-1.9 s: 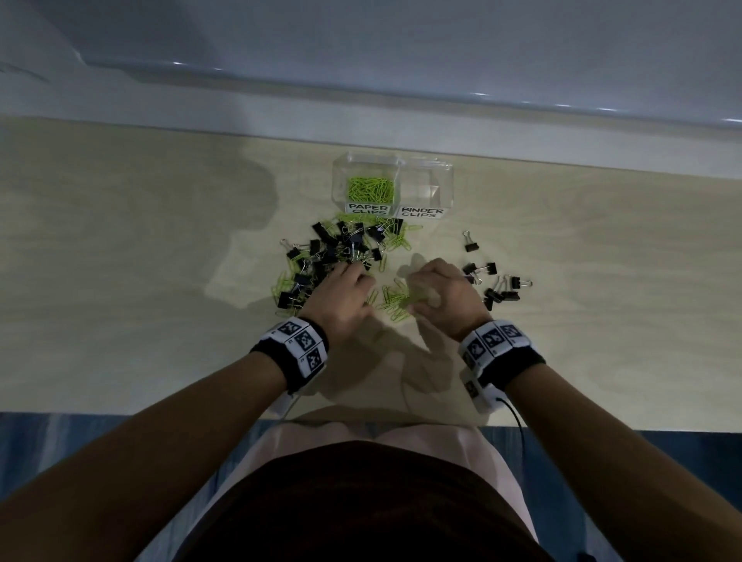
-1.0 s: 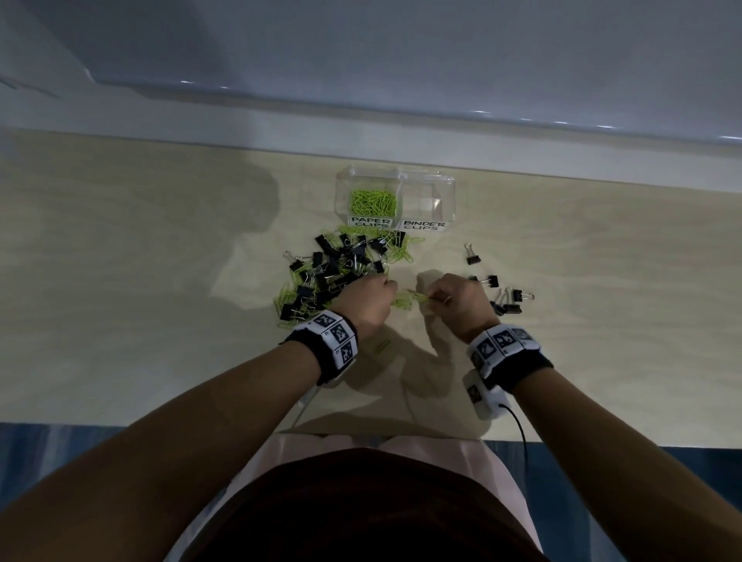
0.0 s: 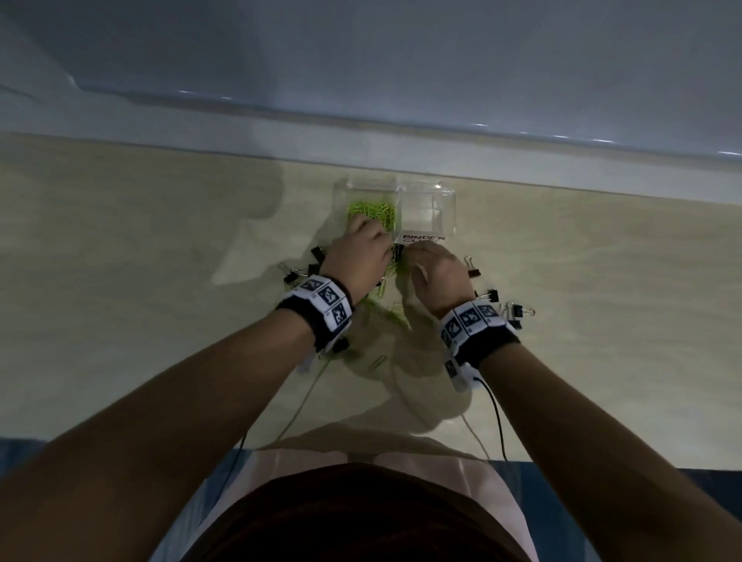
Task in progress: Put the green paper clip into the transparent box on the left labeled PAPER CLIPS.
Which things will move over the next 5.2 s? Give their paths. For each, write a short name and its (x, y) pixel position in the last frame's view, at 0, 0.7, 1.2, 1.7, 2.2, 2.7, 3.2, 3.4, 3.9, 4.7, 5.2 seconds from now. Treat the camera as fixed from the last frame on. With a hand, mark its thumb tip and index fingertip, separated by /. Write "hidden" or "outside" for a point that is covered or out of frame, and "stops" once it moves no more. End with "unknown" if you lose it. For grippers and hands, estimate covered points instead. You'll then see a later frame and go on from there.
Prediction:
black binder clip: hidden (406, 295) (404, 290) (424, 296) hidden hidden hidden hidden hidden hidden hidden
black binder clip: hidden hidden hidden hidden hidden (352, 304) (388, 291) (454, 296) hidden hidden hidden
left hand: (390, 252)/(386, 244) (373, 280)/(372, 274) (379, 291)/(374, 275) (360, 272)/(347, 265) (361, 325)/(366, 291) (301, 291)/(304, 280) (340, 313)/(340, 299) (325, 301)/(319, 294) (373, 279)/(379, 241) (387, 324)/(390, 289) (385, 306)/(389, 297)
right hand: (415, 266)/(401, 260) (414, 303)/(408, 295) (401, 294)/(412, 283) (419, 303)/(417, 290) (443, 317)/(440, 311) (357, 315)/(348, 295) (399, 297)/(395, 290) (465, 298)/(461, 292) (413, 278)/(400, 257) (400, 331)/(397, 291) (426, 311)/(418, 307)

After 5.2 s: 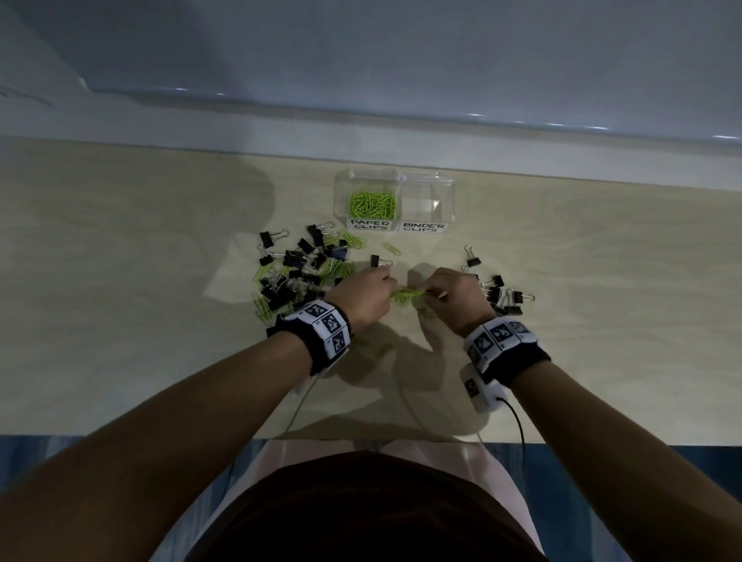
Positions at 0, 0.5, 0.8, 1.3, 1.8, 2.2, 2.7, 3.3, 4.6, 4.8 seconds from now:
bunch of green paper clips: (409, 294) (374, 187) hidden hidden hidden hidden hidden hidden hidden hidden
bunch of green paper clips: hidden hidden hidden (380, 305) (380, 305) (378, 299) (406, 287) hidden hidden hidden
black binder clip: hidden hidden hidden hidden hidden hidden hidden hidden (403, 256) (446, 262)
left hand: (389, 294)/(392, 287) (364, 198)/(360, 201) (383, 190)/(379, 182) (368, 272)/(371, 267) (370, 325)/(367, 277) (376, 306)/(372, 288) (374, 285)/(373, 287) (367, 184)/(362, 170) (327, 261)/(326, 257) (299, 243)/(305, 244)
right hand: (429, 298)/(421, 295) (382, 191)/(377, 183) (418, 227)/(401, 230) (409, 312)/(399, 283) (407, 333)/(411, 295) (390, 309)/(382, 293) (418, 291)/(413, 285) (397, 185)/(385, 176) (412, 267)/(410, 260) (456, 270)/(457, 260)

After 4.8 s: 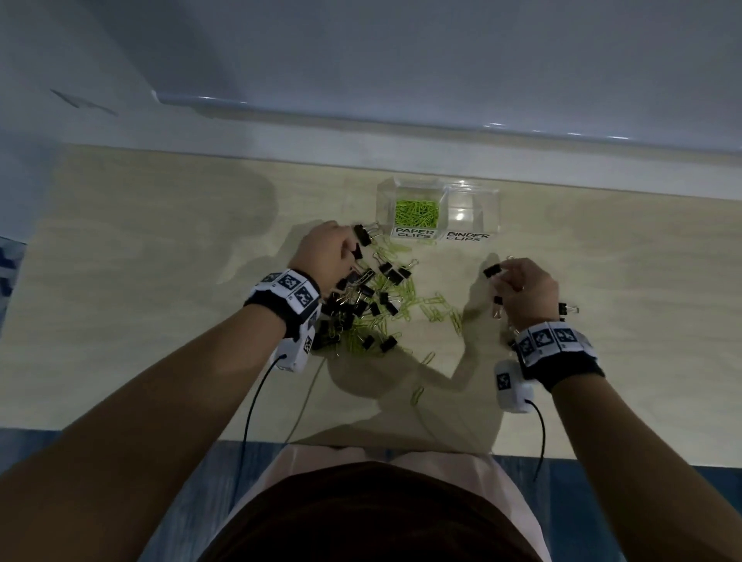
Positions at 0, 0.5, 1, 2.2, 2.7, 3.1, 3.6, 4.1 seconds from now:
bunch of green paper clips: hidden hidden hidden (405, 289) (405, 289) (405, 289) (443, 301) (441, 196)
black binder clip: (394, 277) (389, 273) (470, 271) hidden hidden hidden hidden hidden
black binder clip: hidden hidden (410, 269) (464, 277) hidden hidden hidden hidden
left hand: (346, 250)/(351, 251) (367, 241)/(373, 225) (400, 275)/(396, 262) (356, 267)/(357, 261) (379, 273)/(384, 247) (396, 297)/(400, 264) (401, 287)/(404, 280) (416, 206)/(417, 204)
right hand: (501, 280)/(501, 270) (389, 274)/(384, 266) (467, 274)/(466, 268) (473, 283)/(455, 274) (438, 279)/(411, 247) (447, 318)/(426, 282) (446, 309)/(445, 302) (447, 201)/(444, 196)

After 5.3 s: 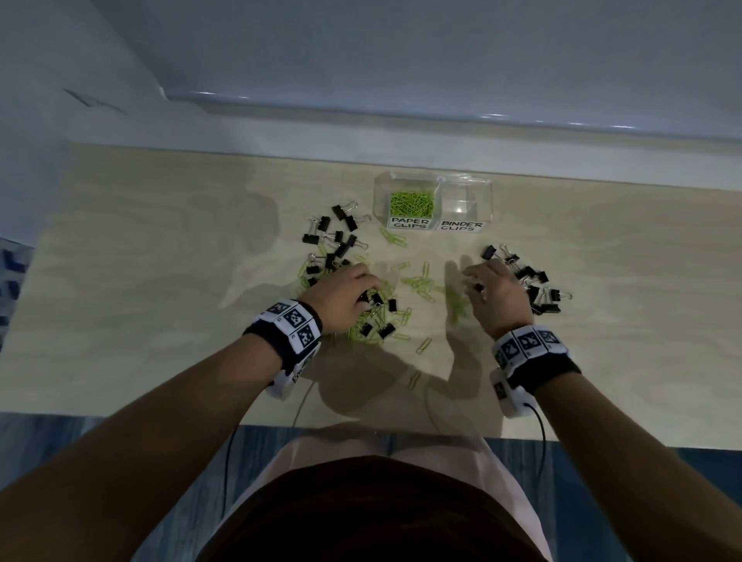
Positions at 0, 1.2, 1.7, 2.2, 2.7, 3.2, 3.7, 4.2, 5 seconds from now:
black binder clip: hidden (317, 241) (367, 276) (444, 280) (474, 288) (474, 289) hidden hidden hidden
black binder clip: hidden hidden hidden hidden hidden hidden hidden (316, 324) (269, 278)
black binder clip: hidden hidden hidden hidden hidden hidden hidden (328, 330) (267, 293)
left hand: (365, 302)/(379, 285) (308, 243)/(311, 239) (362, 272)/(368, 270) (378, 312)/(378, 300) (355, 312)/(363, 296) (329, 279)/(325, 258) (339, 336)/(335, 309) (326, 335)/(324, 313) (278, 291)/(275, 278)
right hand: (474, 289)/(467, 277) (457, 289)/(469, 273) (372, 275)/(371, 271) (450, 279)/(450, 275) (462, 291)/(465, 279) (398, 333)/(393, 325) (445, 308)/(446, 298) (371, 338)/(364, 330) (395, 301)/(387, 289)

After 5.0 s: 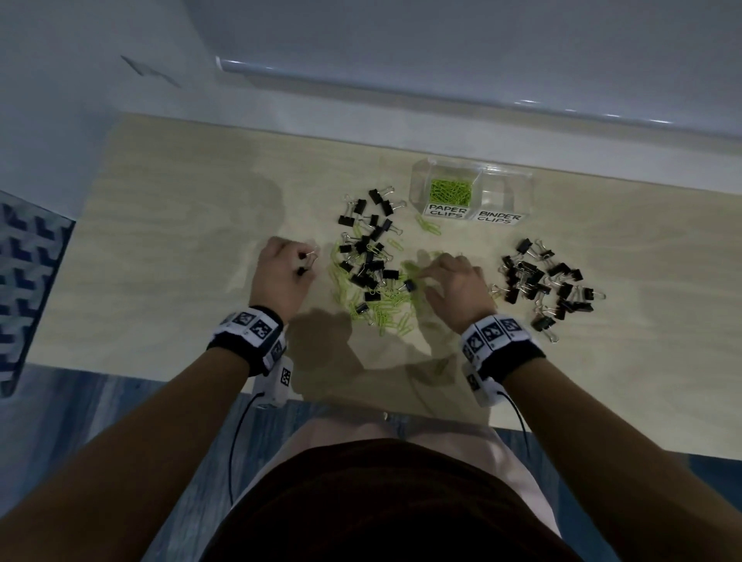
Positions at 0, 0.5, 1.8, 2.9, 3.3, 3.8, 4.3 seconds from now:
bunch of green paper clips: (388, 311) (388, 311) (388, 311) (412, 293) (418, 295) (424, 291) (426, 273)
left hand: (313, 269)/(311, 255) (370, 315)/(362, 303) (343, 269)/(345, 256) (403, 302)/(407, 275) (401, 316)/(406, 283) (422, 305)/(419, 268) (418, 279)/(416, 280)
right hand: (429, 287)/(421, 275) (414, 291)/(415, 286) (405, 281)/(390, 275) (431, 299)/(415, 282) (435, 366)/(442, 316) (448, 324)/(472, 288) (462, 297)/(454, 296)

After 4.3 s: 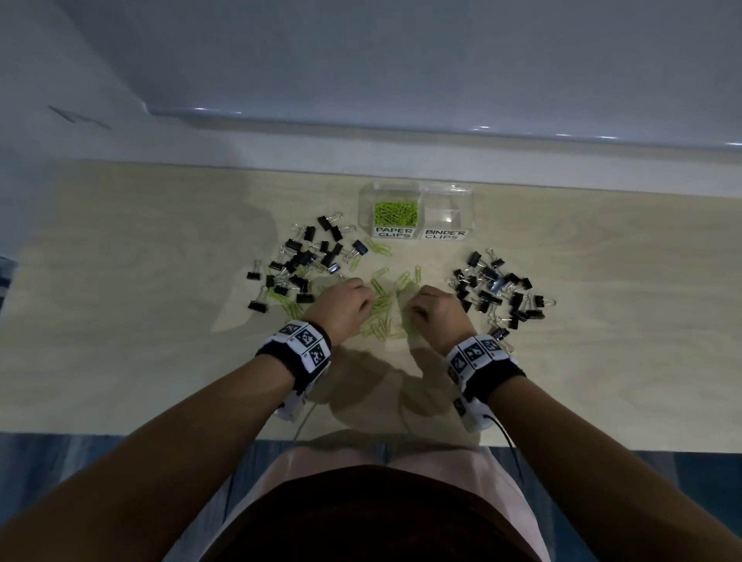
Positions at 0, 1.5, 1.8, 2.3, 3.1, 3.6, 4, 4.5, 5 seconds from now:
bunch of green paper clips: hidden (379, 321) (377, 309) (384, 261) hidden hidden hidden hidden hidden
bunch of green paper clips: hidden (408, 324) (396, 315) (420, 266) hidden hidden hidden hidden hidden
black binder clip: (305, 298) (305, 298) (305, 298) (305, 298) (305, 298) (322, 300) (439, 281) (447, 280) hidden
black binder clip: hidden hidden hidden hidden hidden (306, 295) (249, 278) hidden hidden
black binder clip: hidden hidden hidden hidden hidden hidden hidden (296, 280) (246, 275)
black binder clip: hidden hidden hidden hidden hidden hidden (330, 269) (327, 270) (415, 275)
left hand: (369, 303)/(369, 303) (373, 345)/(379, 291) (377, 312)/(376, 300) (384, 265)/(385, 259) (312, 280)/(317, 270) (303, 299)/(307, 289) (255, 290)/(255, 267) (304, 289)/(296, 269) (254, 279)/(252, 272)
right hand: (415, 316)/(407, 316) (401, 347)/(402, 297) (395, 323)/(386, 306) (419, 274)/(417, 266) (380, 287)/(369, 279) (345, 304)/(336, 292) (439, 286)/(441, 272) (333, 277)/(328, 261) (413, 279)/(415, 272)

